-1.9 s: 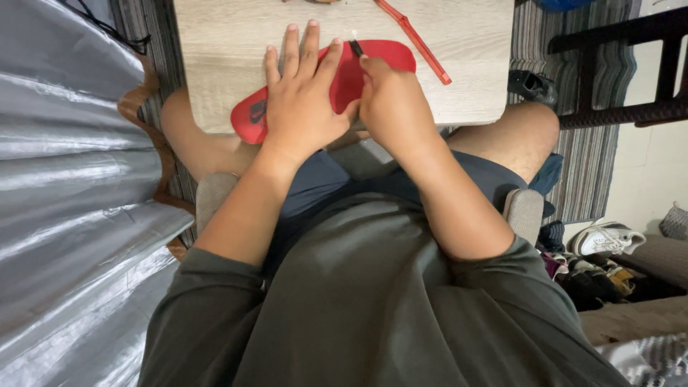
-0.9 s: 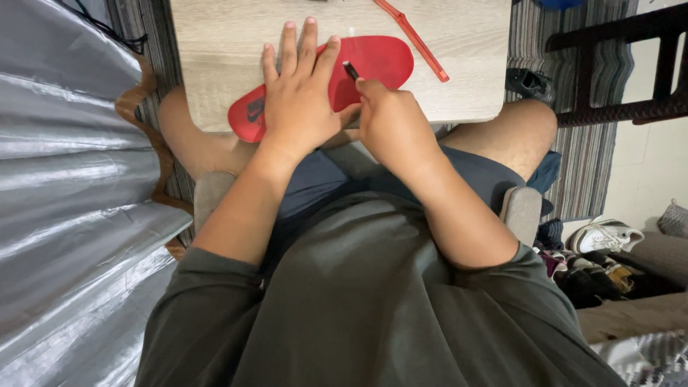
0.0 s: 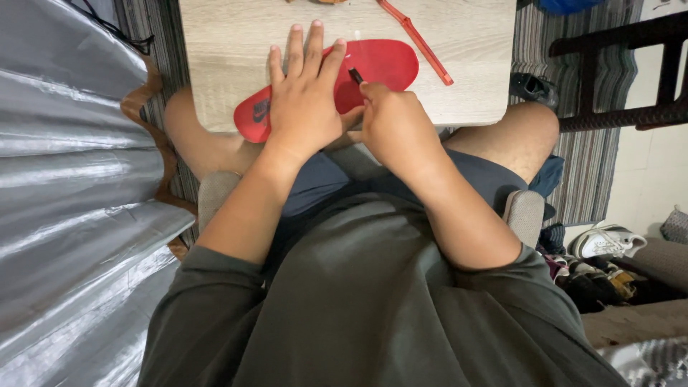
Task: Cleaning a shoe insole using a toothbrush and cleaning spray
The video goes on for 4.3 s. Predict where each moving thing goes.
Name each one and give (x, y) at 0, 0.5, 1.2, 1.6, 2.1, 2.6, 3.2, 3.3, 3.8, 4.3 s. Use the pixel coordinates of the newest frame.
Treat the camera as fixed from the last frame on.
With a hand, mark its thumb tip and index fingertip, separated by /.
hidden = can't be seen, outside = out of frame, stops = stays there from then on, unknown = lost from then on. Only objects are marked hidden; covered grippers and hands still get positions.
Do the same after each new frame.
black plastic scraper tool: (359, 81) (355, 71) (355, 73) (355, 65) (376, 83) (371, 68) (372, 70) (369, 62) (365, 48) (368, 82)
right hand: (374, 103)/(361, 86) (366, 107)/(361, 78) (369, 95)/(357, 79) (372, 93)/(360, 80) (388, 106)/(380, 90) (383, 93)/(374, 76) (383, 89)/(374, 72) (380, 84)/(371, 69) (378, 69)/(368, 54) (382, 104)/(373, 87)

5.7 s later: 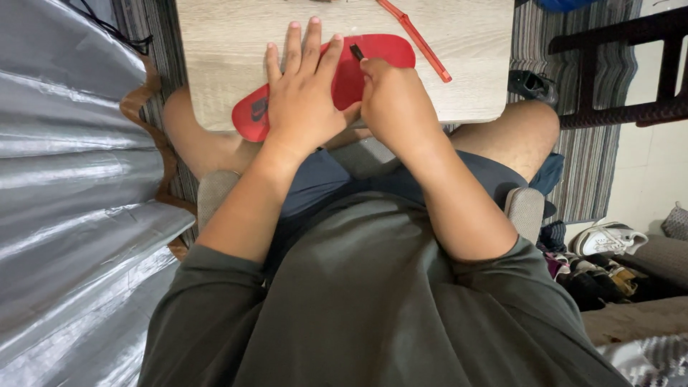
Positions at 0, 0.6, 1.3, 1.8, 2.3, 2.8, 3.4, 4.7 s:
black plastic scraper tool: (361, 58) (373, 96) (357, 73) (357, 70) (356, 77) (358, 82) (354, 73) (346, 51)
right hand: (374, 78)/(364, 63) (386, 117)/(376, 102) (369, 95)/(361, 79) (369, 91)/(361, 78) (371, 97)/(360, 86) (370, 97)/(361, 84) (372, 97)/(363, 95) (365, 77)/(350, 65)

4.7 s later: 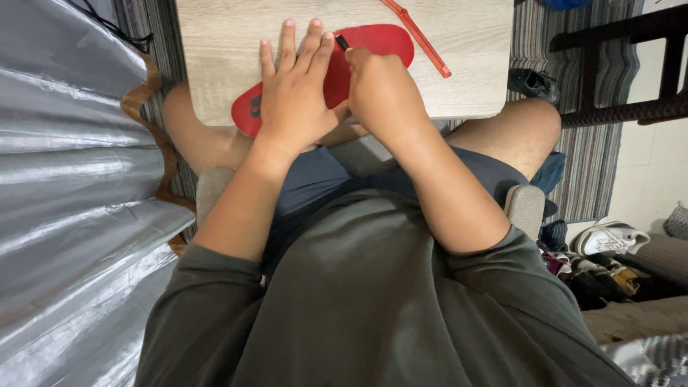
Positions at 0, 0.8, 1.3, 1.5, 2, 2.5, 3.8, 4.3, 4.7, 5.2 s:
red shoe insole: (329, 76) (335, 77) (346, 112) (346, 105) (349, 97) stops
black plastic scraper tool: (345, 46) (396, 91) (400, 95) (399, 91) (388, 84) (382, 79) (377, 83) (459, 90) (439, 64) (432, 69)
left hand: (357, 101)/(329, 34) (361, 109)/(333, 38) (333, 82)/(329, 56) (333, 77)/(332, 64) (365, 104)/(348, 57) stops
right hand: (364, 72)/(349, 60) (403, 104)/(395, 82) (403, 98)/(394, 82) (403, 93)/(391, 79) (398, 85)/(390, 76) (394, 90)/(386, 77) (392, 103)/(384, 80) (460, 55)/(454, 79) (454, 43)/(428, 65) (391, 69)/(393, 72)

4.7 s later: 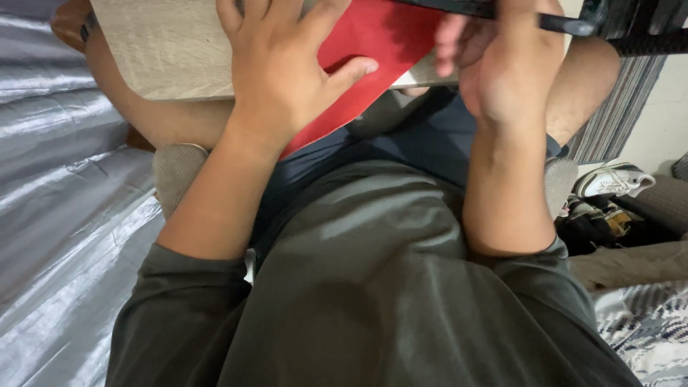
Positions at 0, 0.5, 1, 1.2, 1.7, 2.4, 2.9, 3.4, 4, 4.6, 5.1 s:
red shoe insole: (348, 54) (348, 53) (350, 48) (347, 49) (348, 50) (349, 49) (349, 48) (354, 65) outside outside outside
black plastic scraper tool: (489, 10) (476, 14) (466, 25) (464, 26) (465, 29) (466, 25) (471, 22) outside outside outside outside
left hand: (371, 62)/outside (371, 61)/outside (376, 64)/outside (372, 64)/outside (371, 65)/outside (373, 64)/outside (376, 64)/outside (358, 28)/(337, 14) outside outside outside
right hand: outside/(472, 7) (412, 11)/(415, 15) (408, 6)/(412, 16) (406, 9)/(409, 19) (411, 7)/(411, 21) (411, 8)/(412, 21) (414, 4)/(415, 17) outside outside outside outside

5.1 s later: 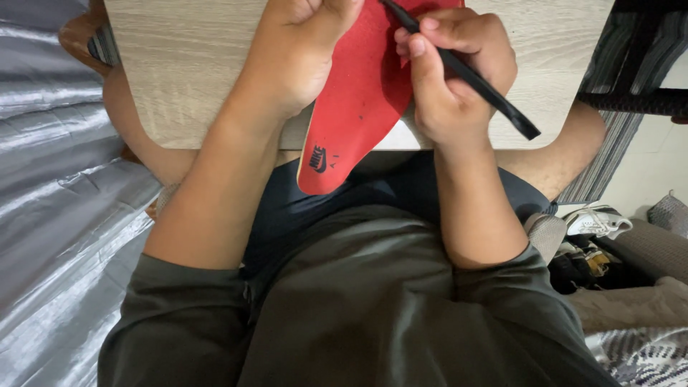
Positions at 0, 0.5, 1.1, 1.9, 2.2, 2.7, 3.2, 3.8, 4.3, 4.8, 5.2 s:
black plastic scraper tool: (459, 67) (468, 58) (469, 69) (473, 65) (471, 65) (472, 71) (474, 84) (483, 85) (470, 95) stops
left hand: outside/(324, 26) outside/(334, 30) outside/(342, 25) outside/(346, 22) outside/(346, 24) outside/(346, 21) outside/(362, 16) outside/(377, 9) stops
right hand: (420, 35)/(430, 37) (428, 29)/(438, 33) (423, 34)/(435, 36) (429, 32)/(440, 35) (429, 31)/(439, 35) (426, 34)/(437, 37) (427, 41)/(434, 50) (425, 47)/(434, 55) (405, 67)/(415, 74) (411, 61)/(420, 69) (428, 46)/(434, 54)

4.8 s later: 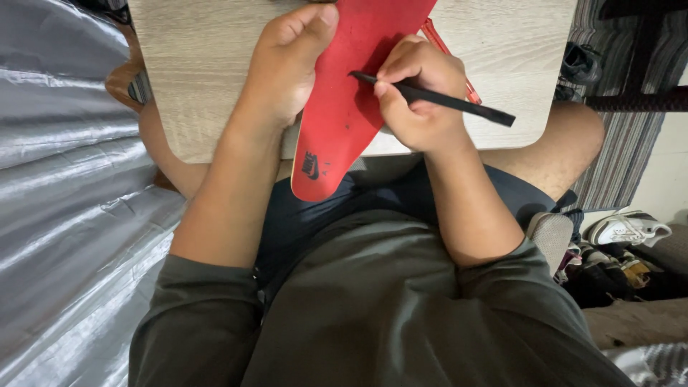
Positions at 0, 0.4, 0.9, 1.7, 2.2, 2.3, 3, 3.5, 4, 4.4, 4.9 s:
red shoe insole: (349, 86) (351, 86) (356, 85) (322, 105) (326, 112) (324, 110) (325, 104) stops
black plastic scraper tool: (432, 97) (433, 96) (439, 82) (533, 35) (487, 15) (480, 23) stops
red toothbrush: (432, 33) (432, 33) (432, 33) (432, 33) (432, 33) (429, 47) (389, 155) (368, 116) (373, 148) (382, 139) (382, 99)
left hand: (332, 8)/(353, 30) (332, 10)/(353, 35) (349, 31)/(365, 34) (297, 73)/(335, 16) (349, 144)/(329, 79) (346, 146)/(319, 81) (341, 131)/(316, 69) (343, 138)/(315, 66) (340, 131)/(317, 61) stops
right hand: (383, 73)/(391, 79) (394, 60)/(401, 66) (422, 42)/(410, 19) (530, 47)/(541, 43) (468, 40)/(504, 32) (448, 58)/(487, 43) (404, 172)/(388, 136) (367, 168)/(370, 104) (391, 190)/(381, 135) (396, 188)/(389, 133) (394, 152)/(390, 88)

